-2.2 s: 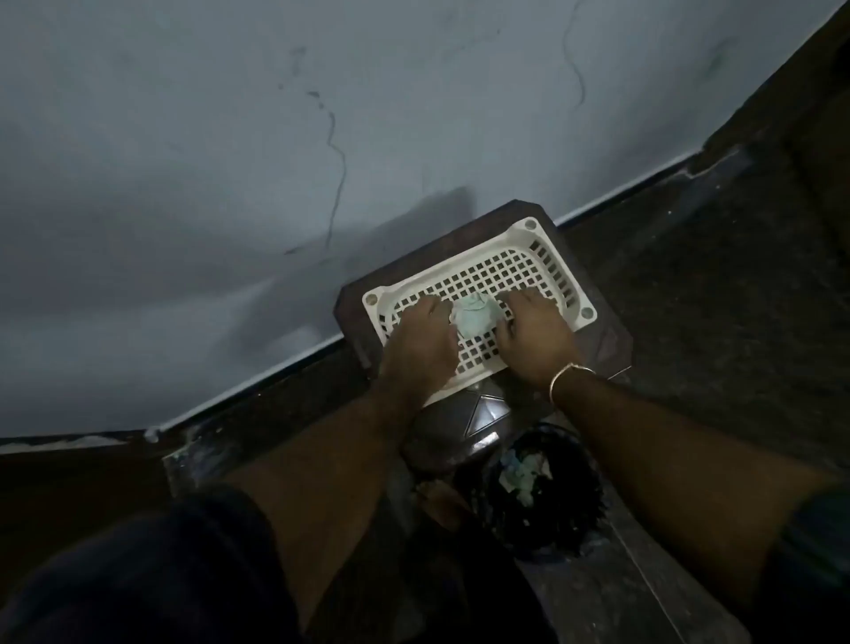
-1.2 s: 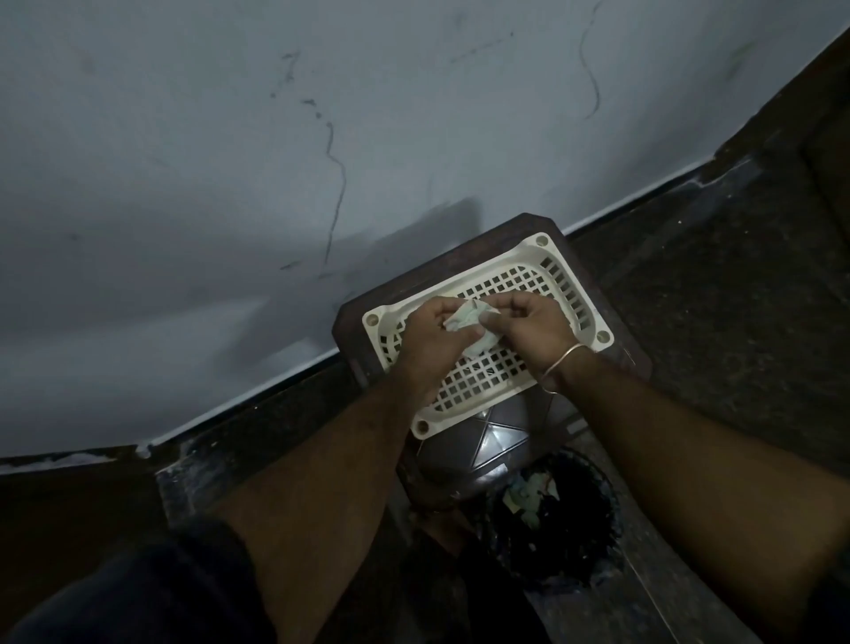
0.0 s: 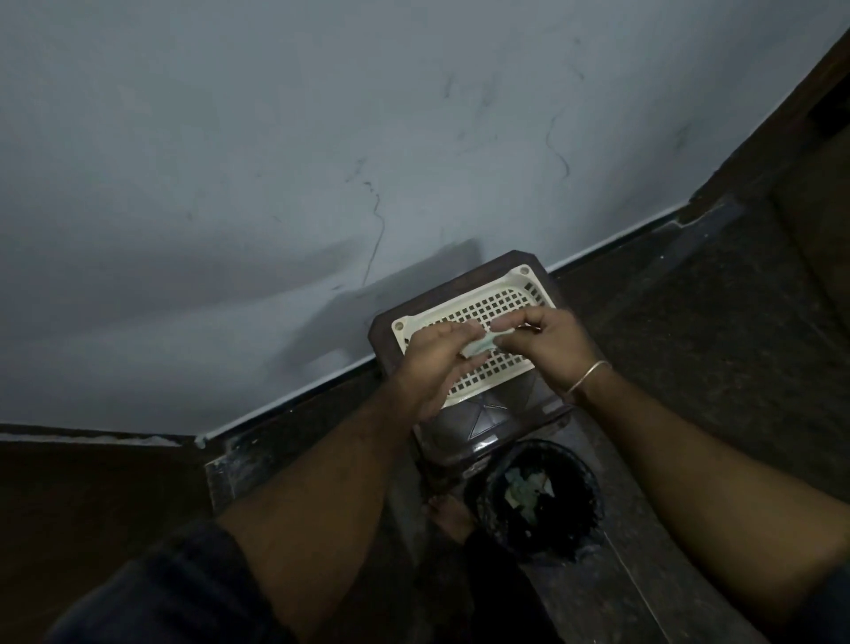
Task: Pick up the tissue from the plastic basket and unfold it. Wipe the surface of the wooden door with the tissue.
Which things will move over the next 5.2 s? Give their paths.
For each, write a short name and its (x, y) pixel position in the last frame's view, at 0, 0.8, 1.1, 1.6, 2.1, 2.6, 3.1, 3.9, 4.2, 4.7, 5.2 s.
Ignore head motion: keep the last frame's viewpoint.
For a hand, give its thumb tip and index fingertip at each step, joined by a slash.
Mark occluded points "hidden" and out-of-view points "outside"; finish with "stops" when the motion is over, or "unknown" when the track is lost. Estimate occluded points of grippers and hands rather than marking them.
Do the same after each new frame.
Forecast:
pale green tissue: (483, 343) (595, 453) (607, 476) (602, 466) (188, 365) outside hidden hidden hidden hidden hidden
left hand: (481, 332)/(484, 336) (574, 457)/(572, 444) (602, 494)/(591, 470) (589, 481)/(590, 466) (173, 370)/(213, 368) outside unknown
right hand: (496, 343)/(494, 329) (598, 480)/(583, 440) (623, 485)/(614, 468) (619, 496)/(611, 450) (148, 354)/(174, 342) outside unknown

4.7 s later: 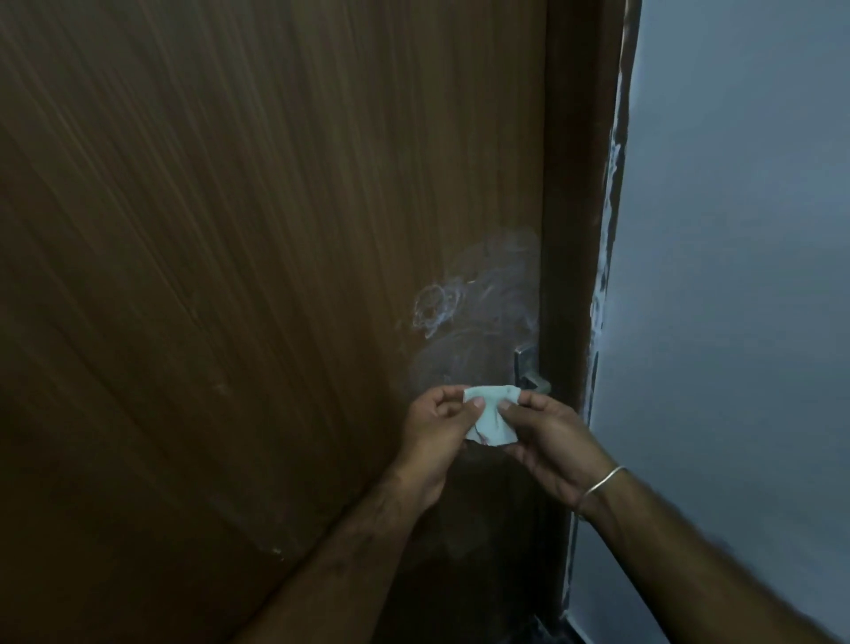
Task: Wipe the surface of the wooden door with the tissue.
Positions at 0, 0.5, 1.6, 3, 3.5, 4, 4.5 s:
pale green tissue: (491, 414) (531, 305) (498, 233) (442, 272) (450, 259) (415, 299) (443, 311)
left hand: (481, 401)/(474, 392) (453, 269)/(469, 228) (436, 243)/(451, 205) (415, 267)/(430, 229) (393, 292)/(407, 248) stops
right hand: (503, 404)/(488, 393) (537, 303)/(541, 294) (501, 249)/(499, 231) (455, 283)/(445, 274) (458, 267)/(449, 259) (426, 309)/(416, 301) (452, 318)/(442, 311)

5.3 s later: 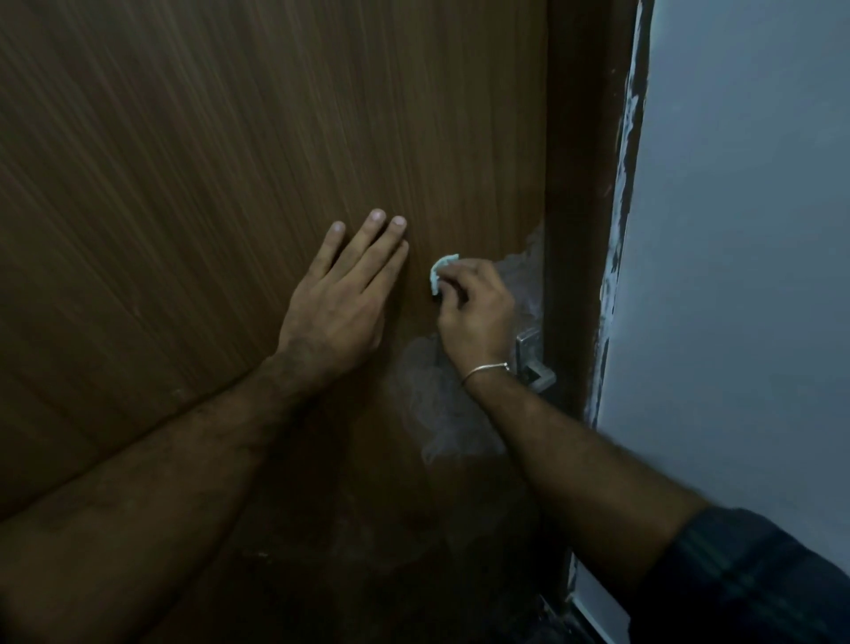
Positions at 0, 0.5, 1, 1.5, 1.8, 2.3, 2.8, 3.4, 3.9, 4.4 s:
pale green tissue: (441, 271) (470, 277) (495, 247) (526, 254) (511, 267) (426, 315) (451, 384) (434, 405) (489, 375) (466, 425)
left hand: (377, 290)/(394, 234) (389, 291)/(408, 236) (388, 290)/(408, 232) (395, 294)/(410, 234) (394, 295)/(409, 235) (388, 322)/(409, 272) (441, 375)/(433, 347) (432, 382)/(422, 367) (448, 423)/(450, 395) (450, 423)/(457, 409)
right hand: (450, 285)/(441, 274) (481, 286)/(472, 275) (509, 260)/(500, 244) (531, 269)/(528, 252) (522, 274)/(515, 262) (427, 317)/(425, 303) (464, 381)/(454, 355) (456, 453)/(444, 414) (499, 370)/(497, 376) (480, 419)/(468, 419)

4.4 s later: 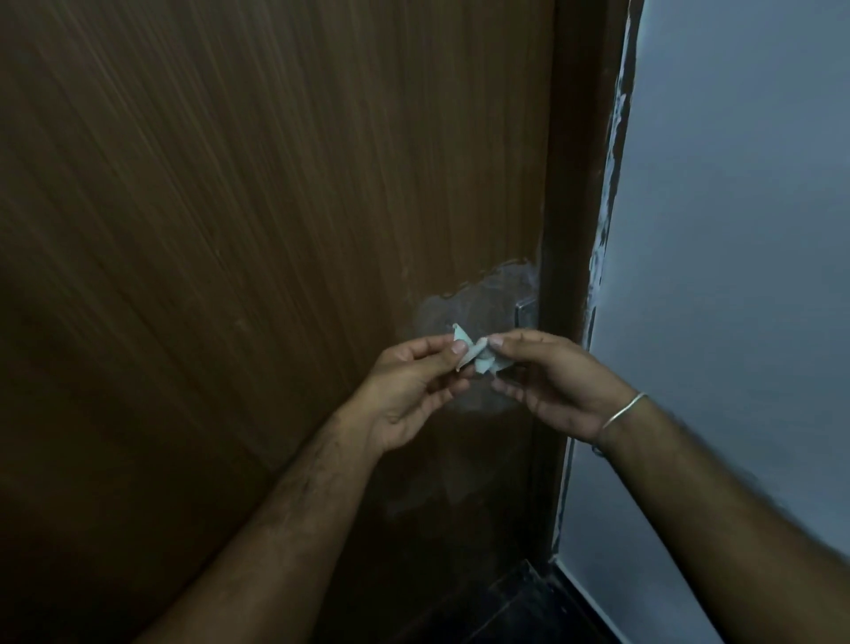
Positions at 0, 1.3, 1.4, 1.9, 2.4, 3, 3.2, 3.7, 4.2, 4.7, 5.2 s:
pale green tissue: (478, 352) (470, 372) (469, 375) (480, 345) (434, 284) (436, 291) (434, 312) (444, 282) (433, 343) (425, 351) (439, 340)
left hand: (465, 350)/(470, 343) (468, 375)/(472, 348) (465, 379)/(464, 345) (439, 326)/(441, 317) (400, 277)/(422, 234) (402, 277)/(424, 235) (411, 284)/(425, 240) (421, 305)/(427, 267) (408, 325)/(421, 287) (407, 339)/(422, 301) (422, 345)/(428, 308)
right hand: (491, 344)/(481, 345) (479, 376)/(481, 342) (476, 379)/(477, 342) (486, 339)/(489, 332) (441, 290)/(440, 284) (444, 298)/(442, 289) (439, 325)/(436, 312) (436, 309)/(430, 296) (433, 362)/(429, 352) (430, 358)/(426, 350) (443, 355)/(439, 344)

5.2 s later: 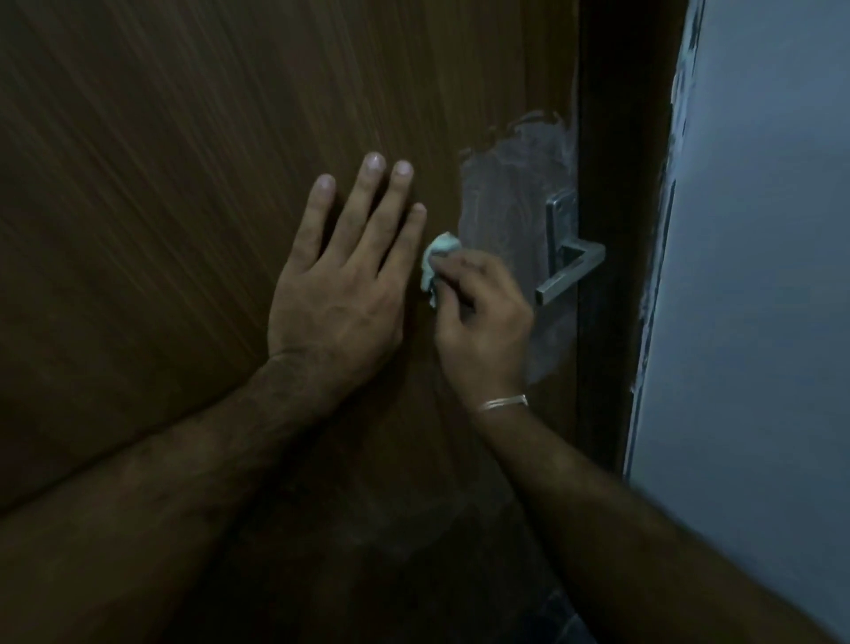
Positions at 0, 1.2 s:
pale green tissue: (437, 260) (470, 380)
left hand: (409, 261)/(410, 192) (417, 279)/(424, 213)
right hand: (448, 286)/(438, 266) (473, 383)/(470, 367)

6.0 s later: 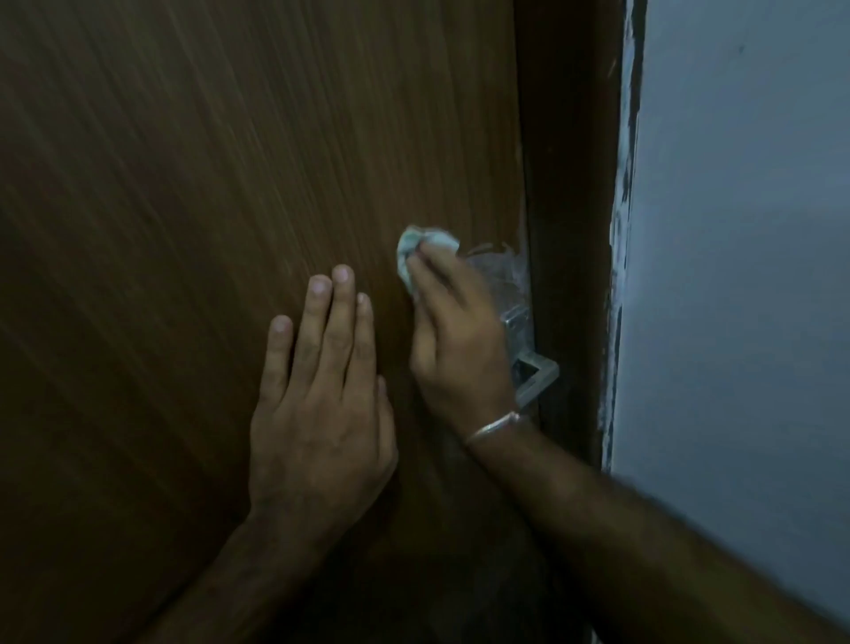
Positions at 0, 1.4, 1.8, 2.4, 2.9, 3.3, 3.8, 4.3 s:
pale green tissue: (421, 252) (513, 155) (520, 255) (467, 386) (406, 321) (420, 351) (416, 366) (391, 339)
left hand: (368, 372)/(337, 290) (390, 420)/(362, 316) (400, 398)/(365, 291) (370, 344)/(368, 357) (409, 306)/(417, 302) (394, 322)/(409, 305) (425, 387)/(409, 351) (368, 343)/(397, 331)
right hand: (429, 290)/(424, 251) (505, 184)/(509, 156) (521, 268)/(520, 248) (481, 393)/(485, 354) (460, 325)/(441, 288) (448, 343)/(442, 303) (439, 393)/(425, 346) (431, 365)/(403, 341)

